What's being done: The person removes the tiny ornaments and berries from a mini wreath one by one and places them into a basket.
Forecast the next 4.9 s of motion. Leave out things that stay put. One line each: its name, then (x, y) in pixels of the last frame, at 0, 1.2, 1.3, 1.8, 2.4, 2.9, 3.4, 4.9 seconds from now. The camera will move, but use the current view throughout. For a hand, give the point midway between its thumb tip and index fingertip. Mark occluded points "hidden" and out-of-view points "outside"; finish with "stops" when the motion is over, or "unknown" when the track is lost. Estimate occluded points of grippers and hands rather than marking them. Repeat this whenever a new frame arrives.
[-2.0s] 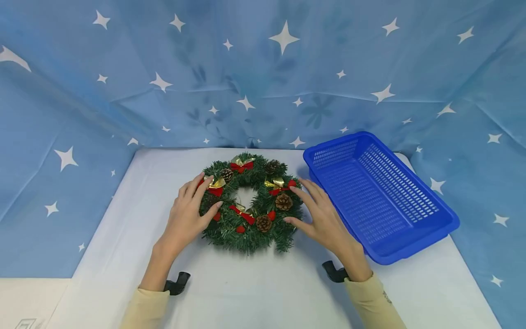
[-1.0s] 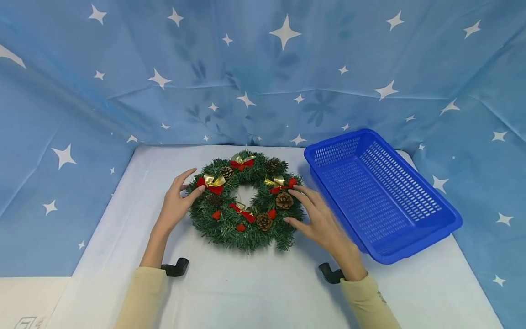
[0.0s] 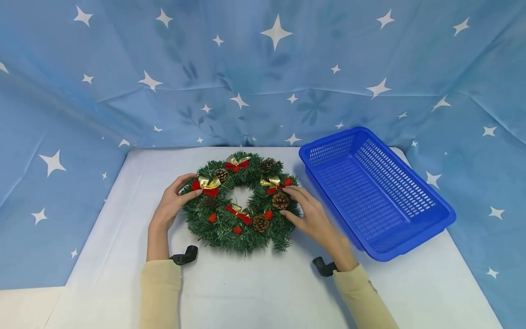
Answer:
light brown pine cone: (280, 200) (279, 200) (280, 200) (283, 197) (295, 192) (304, 187) (313, 179) (325, 162)
right hand: (286, 202) (282, 201) (282, 201) (285, 199) (297, 195) (305, 190) (317, 184) (330, 162)

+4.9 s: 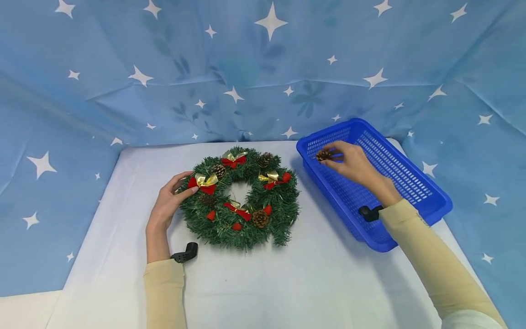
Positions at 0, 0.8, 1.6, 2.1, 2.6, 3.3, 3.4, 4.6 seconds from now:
right hand: (328, 156) (321, 159) (317, 162) (316, 162) (318, 162) (322, 158) (323, 156) (316, 145)

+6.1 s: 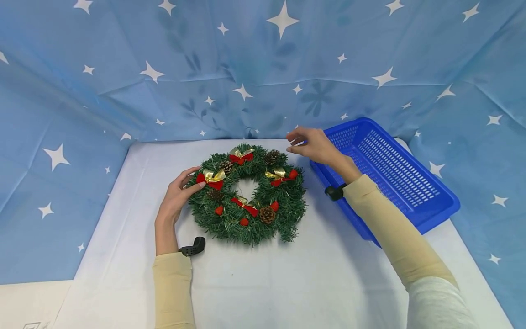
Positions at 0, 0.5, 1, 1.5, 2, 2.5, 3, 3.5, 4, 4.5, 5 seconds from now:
dark brown pine cone: (273, 158) (273, 158) (273, 158) (273, 158) (274, 156) (276, 156) (276, 156) (276, 155) (275, 155) (279, 154) (287, 150)
right hand: (290, 144) (284, 150) (281, 153) (278, 154) (276, 155) (273, 157) (272, 158) (274, 155) (278, 153) (285, 150) (291, 147)

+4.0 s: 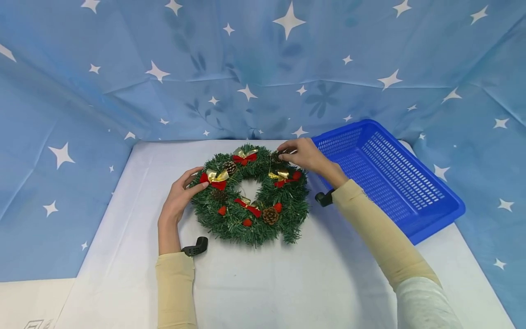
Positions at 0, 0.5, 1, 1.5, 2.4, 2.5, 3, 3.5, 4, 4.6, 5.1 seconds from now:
dark brown pine cone: (279, 156) (283, 155) (291, 151) (299, 149) (318, 148) (320, 147) (326, 148) (331, 150) (336, 153) (335, 156) (336, 158)
right hand: (282, 154) (288, 151) (295, 148) (303, 144) (324, 143) (325, 143) (331, 143) (337, 145) (342, 149) stops

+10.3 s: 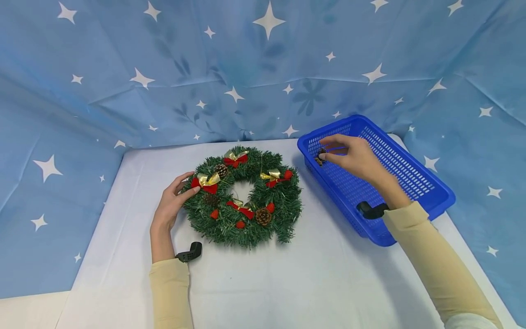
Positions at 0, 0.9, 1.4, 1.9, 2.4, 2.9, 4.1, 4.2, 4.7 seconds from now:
light brown pine cone: (263, 217) (263, 217) (263, 217) (263, 217) (263, 217) (263, 216) (267, 204) (267, 201) (278, 190)
right hand: (326, 150) (308, 169) (300, 183) (283, 200) (269, 217) (265, 219) (270, 206) (271, 203) (282, 192)

